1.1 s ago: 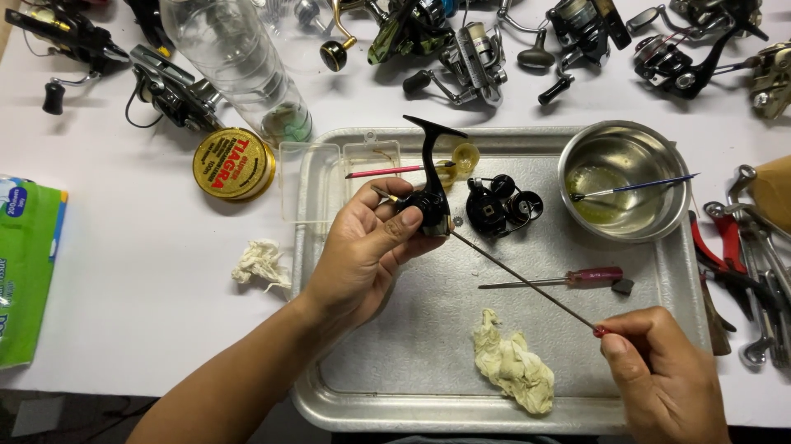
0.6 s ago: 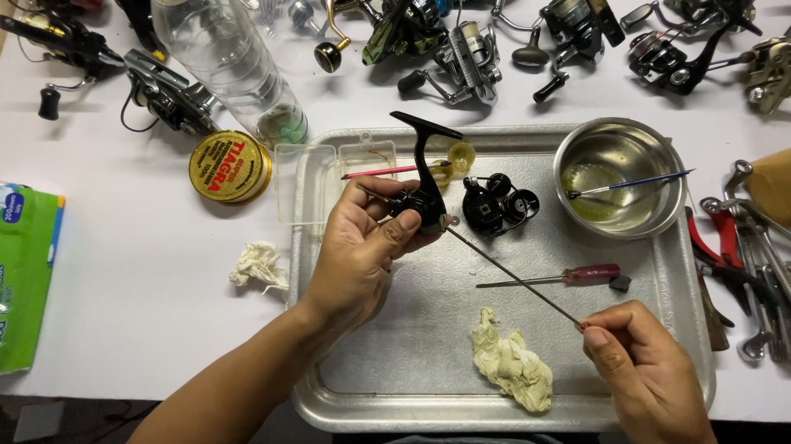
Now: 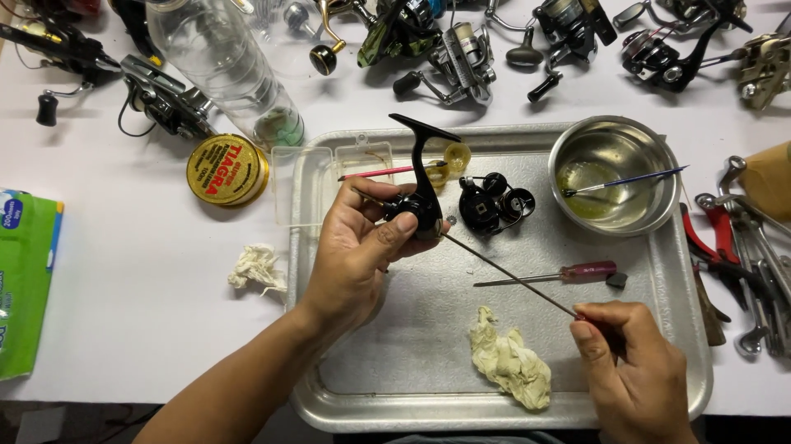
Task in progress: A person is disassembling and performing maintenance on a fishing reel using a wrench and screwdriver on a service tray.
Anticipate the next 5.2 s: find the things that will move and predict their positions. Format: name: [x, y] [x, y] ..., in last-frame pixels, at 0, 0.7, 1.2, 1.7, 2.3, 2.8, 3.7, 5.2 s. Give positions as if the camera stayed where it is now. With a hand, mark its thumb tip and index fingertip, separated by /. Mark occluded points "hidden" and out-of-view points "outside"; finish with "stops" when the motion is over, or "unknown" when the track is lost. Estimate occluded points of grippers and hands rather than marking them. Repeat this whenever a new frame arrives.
black fishing reel body: [420, 200] [379, 226] [365, 223] [363, 225] [368, 225] [374, 226] [375, 225] [383, 224]
long red-handled screwdriver: [531, 289] [483, 324] [470, 314] [478, 309] [490, 305] [498, 306] [505, 302] [507, 300]
left hand: [410, 221]/[394, 198] [393, 216]/[368, 213] [374, 207]/[350, 213] [373, 206]/[348, 214] [367, 204]/[345, 216] [371, 206]/[353, 214] [372, 209]/[354, 214] [385, 210]/[363, 216]
right hand: [581, 329]/[583, 311] [538, 363]/[516, 349] [513, 360]/[495, 325] [527, 349]/[506, 322] [530, 341]/[521, 324] [541, 335]/[538, 321] [536, 329]/[578, 340] [538, 332]/[581, 329]

